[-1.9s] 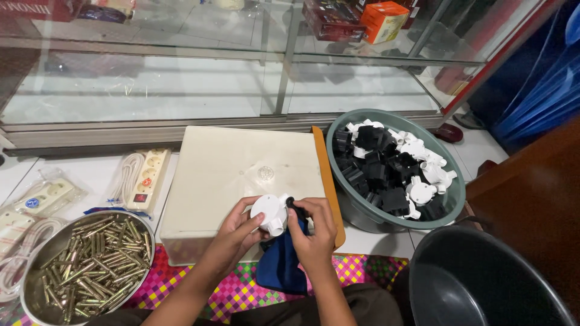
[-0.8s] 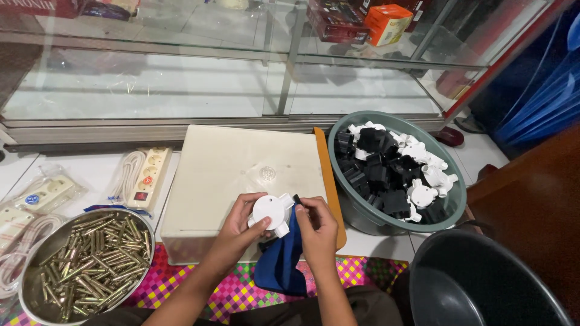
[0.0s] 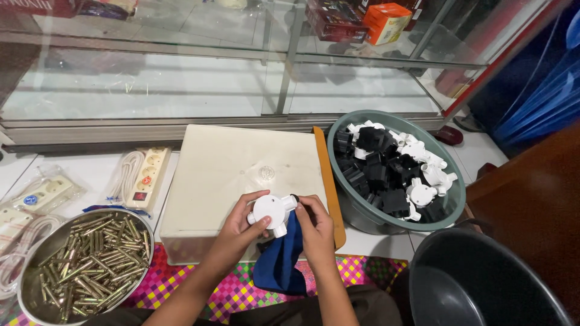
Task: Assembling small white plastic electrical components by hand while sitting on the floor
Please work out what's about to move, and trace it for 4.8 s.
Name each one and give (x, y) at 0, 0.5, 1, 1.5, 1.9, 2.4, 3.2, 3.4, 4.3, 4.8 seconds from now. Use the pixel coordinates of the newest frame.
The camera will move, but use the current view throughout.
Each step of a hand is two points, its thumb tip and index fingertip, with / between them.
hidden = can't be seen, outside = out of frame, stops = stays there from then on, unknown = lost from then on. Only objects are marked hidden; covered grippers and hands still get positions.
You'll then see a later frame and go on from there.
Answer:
left hand: (270, 218)/(269, 193) (269, 217)/(267, 193) (268, 215)/(265, 193) (270, 217)/(269, 197) (275, 225)/(274, 203) (274, 223)/(272, 199) (270, 220)/(266, 193) (271, 220)/(265, 192) (264, 226)/(281, 220) (258, 220)/(269, 203)

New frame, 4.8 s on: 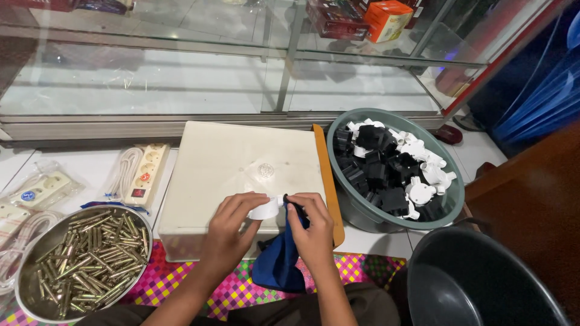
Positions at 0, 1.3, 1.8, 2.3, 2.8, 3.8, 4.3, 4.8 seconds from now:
left hand: (257, 217)/(268, 200) (269, 218)/(261, 198) (269, 218)/(261, 199) (264, 224)/(273, 209) (268, 219)/(260, 201) stops

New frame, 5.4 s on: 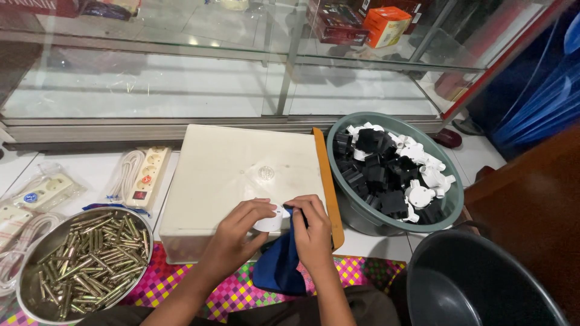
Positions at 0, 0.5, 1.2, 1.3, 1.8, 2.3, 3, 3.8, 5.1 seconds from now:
left hand: (266, 230)/(276, 217) (270, 227)/(270, 209) (272, 225)/(266, 208) (273, 225)/(266, 209) (271, 223)/(260, 206) (271, 226)/(266, 206) (270, 223)/(267, 203) (271, 226)/(270, 206) (275, 226)/(268, 210)

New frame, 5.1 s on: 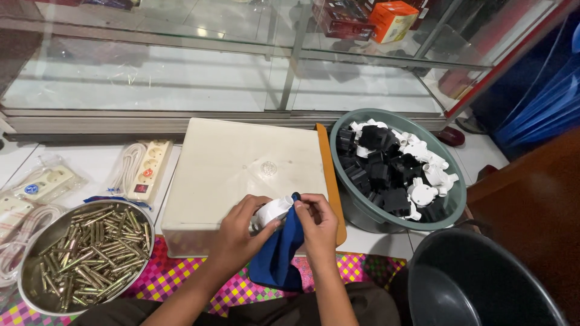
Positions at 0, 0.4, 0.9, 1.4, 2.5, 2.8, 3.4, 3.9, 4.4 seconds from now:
white round plastic junction box: (271, 213) (267, 209) (269, 211) (269, 211) (268, 211) (265, 209) (254, 208) (251, 198) (255, 202)
left hand: (278, 222)/(271, 206) (273, 219)/(265, 202) (273, 219)/(268, 203) (272, 219)/(268, 204) (270, 219)/(266, 194) (269, 215)/(266, 195) (258, 204)/(254, 183) (258, 204)/(250, 183) (263, 211)/(246, 189)
right hand: (298, 203)/(298, 202) (286, 207)/(286, 203) (293, 206)/(296, 199) (294, 206)/(294, 202) (300, 203)/(294, 198) (299, 203)/(292, 198) (287, 210)/(278, 201) (281, 209)/(276, 198) (286, 206)/(283, 194)

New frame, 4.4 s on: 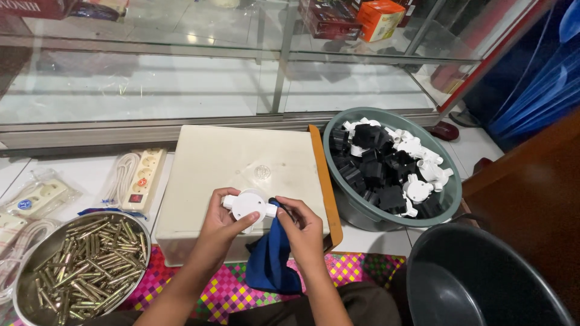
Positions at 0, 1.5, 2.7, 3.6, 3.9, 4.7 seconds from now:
right hand: (279, 210)/(276, 198) (272, 214)/(269, 204) (276, 212)/(273, 207) (273, 213)/(271, 210) (276, 212)/(275, 209) (284, 207)/(281, 204)

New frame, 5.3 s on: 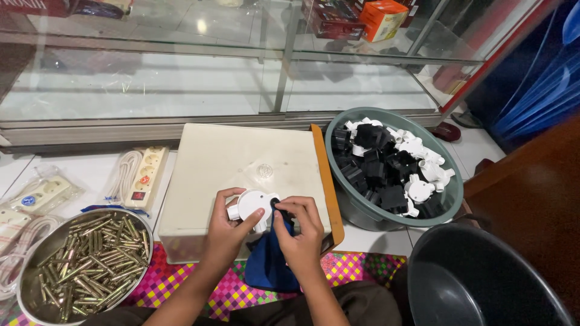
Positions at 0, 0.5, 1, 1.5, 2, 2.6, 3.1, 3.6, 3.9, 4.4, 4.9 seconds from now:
white round plastic junction box: (254, 207) (258, 211) (264, 219) (259, 214) (259, 213) (260, 213) (261, 218) (269, 218) (267, 215) (262, 214) (268, 220)
left hand: (262, 211)/(245, 193) (267, 217)/(255, 195) (270, 230)/(272, 208) (268, 219)/(256, 201) (266, 217)/(260, 193) (265, 216)/(259, 192) (266, 224)/(262, 200) (274, 226)/(269, 198) (271, 224)/(267, 197) (265, 216)/(259, 193) (269, 222)/(267, 201)
right hand: (278, 210)/(275, 206) (286, 208)/(280, 202) (289, 209)/(281, 204) (283, 209)/(278, 203) (283, 212)/(282, 206) (280, 208)/(282, 206) (282, 211)/(284, 211) (288, 208)/(289, 206) (287, 207)/(286, 205) (284, 207)/(281, 203) (292, 205)/(291, 201)

